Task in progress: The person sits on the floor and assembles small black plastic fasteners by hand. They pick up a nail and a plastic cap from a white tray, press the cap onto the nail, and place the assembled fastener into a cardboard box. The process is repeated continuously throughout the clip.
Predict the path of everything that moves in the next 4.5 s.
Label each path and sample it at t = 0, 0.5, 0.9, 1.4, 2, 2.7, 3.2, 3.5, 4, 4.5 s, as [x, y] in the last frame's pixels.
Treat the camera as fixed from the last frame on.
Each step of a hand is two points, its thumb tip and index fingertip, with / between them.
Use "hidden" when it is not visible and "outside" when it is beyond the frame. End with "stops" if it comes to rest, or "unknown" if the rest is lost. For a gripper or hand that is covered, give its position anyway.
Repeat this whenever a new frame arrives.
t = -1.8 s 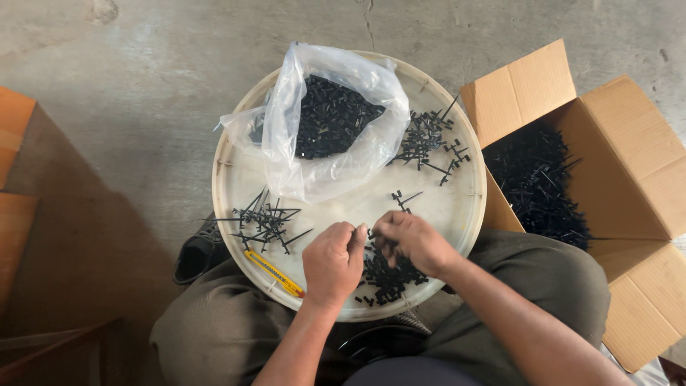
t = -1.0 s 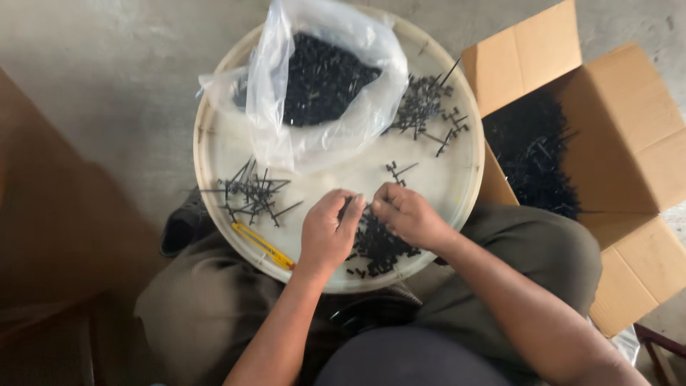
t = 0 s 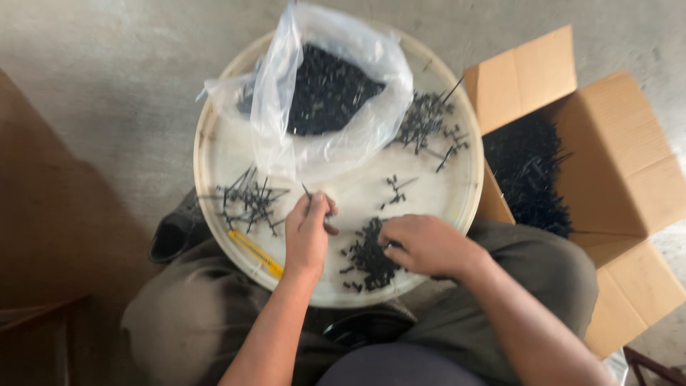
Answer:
black plastic sprue with caps: [394, 191] [388, 192] [364, 222] [377, 217] [366, 213] [340, 213] [364, 208] [369, 225] [399, 276] [376, 232]
left hand: [321, 195]/[332, 205] [343, 202]/[346, 202] [358, 211]/[357, 213] [378, 221]/[371, 219] [363, 212]/[357, 213] [338, 194]/[337, 218] [357, 204]/[359, 209] [372, 213]/[362, 220] [389, 255]/[374, 260] [360, 188]/[348, 193]
right hand: [388, 247]/[388, 238] [395, 201]/[398, 196] [374, 238]/[372, 227] [380, 205]/[378, 213] [367, 220]/[371, 220] [379, 219]/[383, 219] [367, 211]/[366, 212] [379, 208]/[372, 205] [392, 212]/[399, 221] [371, 199]/[377, 203]

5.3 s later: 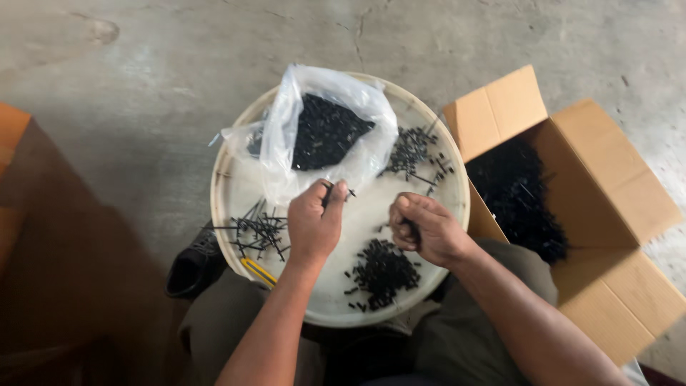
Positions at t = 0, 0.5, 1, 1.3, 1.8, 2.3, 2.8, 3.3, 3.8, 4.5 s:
black plastic sprue with caps: [341, 191] [348, 198] [341, 200] [350, 212] [374, 216] [377, 214] [377, 219] [383, 222] [383, 228] [373, 221]
left hand: [346, 189]/[336, 209] [347, 184]/[344, 210] [332, 181]/[341, 195] [349, 196]/[357, 199] [393, 223]/[382, 207] [389, 219]/[380, 208] [388, 225]/[381, 208] [378, 230]/[383, 211] [370, 234]/[381, 222] [387, 230]/[380, 218]
right hand: [404, 201]/[401, 221] [403, 197]/[397, 221] [401, 204]/[396, 225] [398, 201]/[393, 222] [394, 203]/[383, 217] [393, 211]/[380, 221] [390, 214]/[382, 227] [390, 218]/[378, 227] [388, 229]/[386, 227] [390, 221]/[384, 226]

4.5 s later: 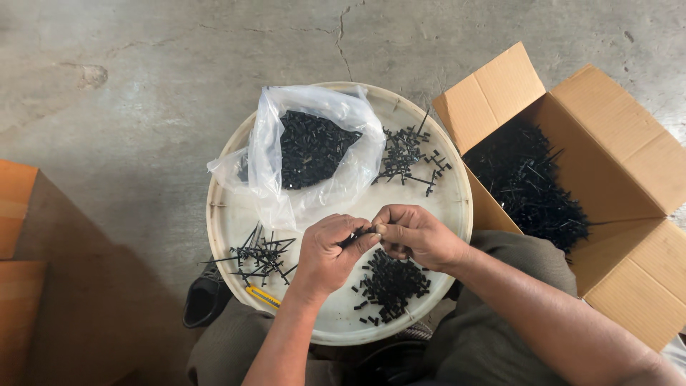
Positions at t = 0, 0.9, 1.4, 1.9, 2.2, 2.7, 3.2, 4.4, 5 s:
yellow utility knife: [266, 298] [266, 298] [266, 298] [266, 298] [266, 298] [266, 298] [266, 298] [346, 254] [323, 293]
black plastic sprue with caps: [364, 231] [377, 233] [364, 229] [367, 230] [366, 235] [341, 233] [267, 245] [288, 238] [318, 225]
left hand: [379, 240]/[371, 227] [378, 242]/[372, 238] [361, 221]/[366, 238] [364, 223]/[368, 242] [365, 227]/[370, 247] [351, 221]/[343, 246] [279, 237]/[286, 252] [291, 237]/[304, 243] [335, 226]/[332, 235]
right hand: [382, 228]/[377, 233] [384, 238]/[377, 237] [375, 237]/[376, 229] [371, 245]/[376, 232] [374, 248]/[382, 239] [383, 264]/[387, 254] [304, 312]/[306, 301] [355, 268]/[338, 241] [338, 293]/[327, 266]

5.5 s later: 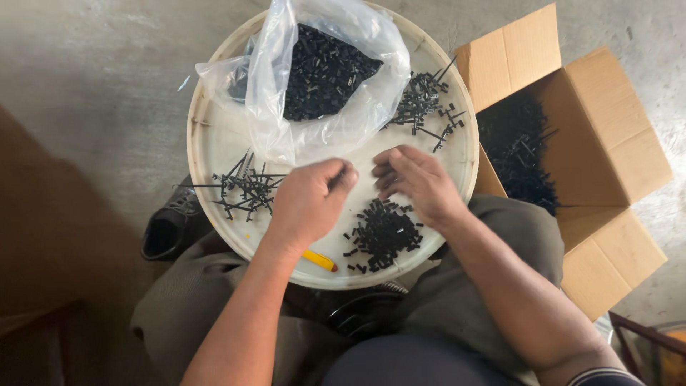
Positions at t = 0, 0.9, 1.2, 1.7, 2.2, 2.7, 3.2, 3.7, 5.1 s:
black plastic sprue with caps: [437, 138] [423, 144] [386, 177] [379, 168] [367, 159] [359, 171] [355, 166] [370, 180] [314, 153]
left hand: [352, 175]/[348, 175] [343, 152]/[350, 152] [385, 180]/[386, 166] [378, 165]/[375, 158] [369, 163]/[369, 154] [359, 157]/[356, 165] [355, 149]/[349, 162] [373, 160]/[364, 169] [293, 124]/[308, 138]
right hand: [396, 154]/[378, 164] [425, 155]/[427, 151] [398, 194]/[401, 185] [389, 167]/[391, 157] [403, 149]/[392, 150] [374, 178]/[383, 176] [395, 156]/[388, 160] [378, 173]/[379, 169] [364, 192]/[360, 166]

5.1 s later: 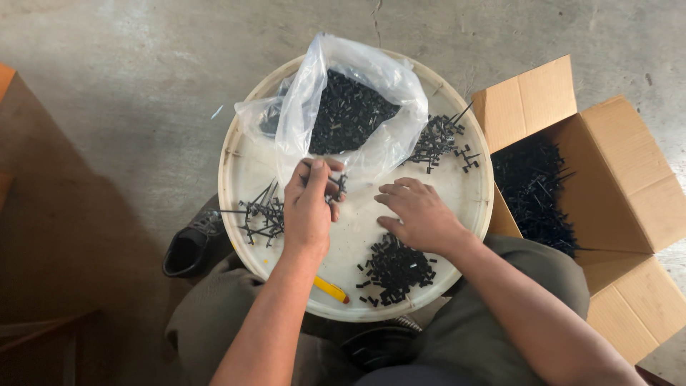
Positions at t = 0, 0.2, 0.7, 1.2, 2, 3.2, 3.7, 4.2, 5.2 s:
black plastic sprue with caps: [336, 187] [336, 197] [323, 198] hidden hidden hidden hidden hidden hidden
black plastic sprue with caps: [467, 158] [467, 158] [467, 158] [466, 150] [465, 138] [393, 196] [399, 197] [416, 196] [384, 201]
left hand: [320, 160]/[332, 173] [320, 166]/[331, 175] [316, 164]/[327, 174] [293, 174]/[279, 170] [308, 169]/[281, 151] [384, 199]/[386, 198] [395, 206]/[394, 193] [402, 206]/[397, 202] [377, 186]/[368, 203]
right hand: [380, 224]/[377, 199] [367, 226]/[369, 189] [360, 230]/[360, 187] [405, 254]/[405, 234] [445, 161]/[453, 137] [406, 206]/[403, 188] [407, 207]/[406, 197] [410, 186]/[407, 198] [418, 193]/[409, 193]

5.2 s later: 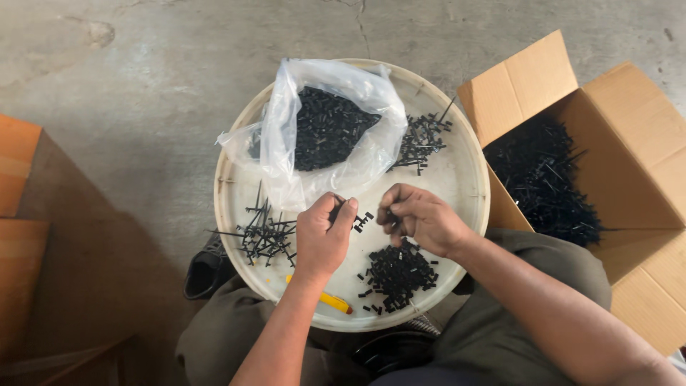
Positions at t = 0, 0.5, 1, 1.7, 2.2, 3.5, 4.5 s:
black plastic sprue with caps: [359, 220] [380, 222] [369, 214] [257, 193] hidden hidden hidden
black plastic sprue with caps: hidden hidden hidden hidden [411, 163] [388, 216] [371, 215]
left hand: [354, 203]/[349, 220] [378, 217]/[367, 226] [368, 210]/[354, 221] [271, 207]/[263, 212] [293, 202]/[261, 185] [384, 222]/[379, 211] [363, 215]/[357, 213]
right hand: [397, 206]/[390, 205] [386, 204]/[390, 209] [376, 215]/[376, 225] [400, 256]/[395, 244] [406, 190]/[410, 176] [397, 208]/[393, 194] [398, 202]/[387, 206]

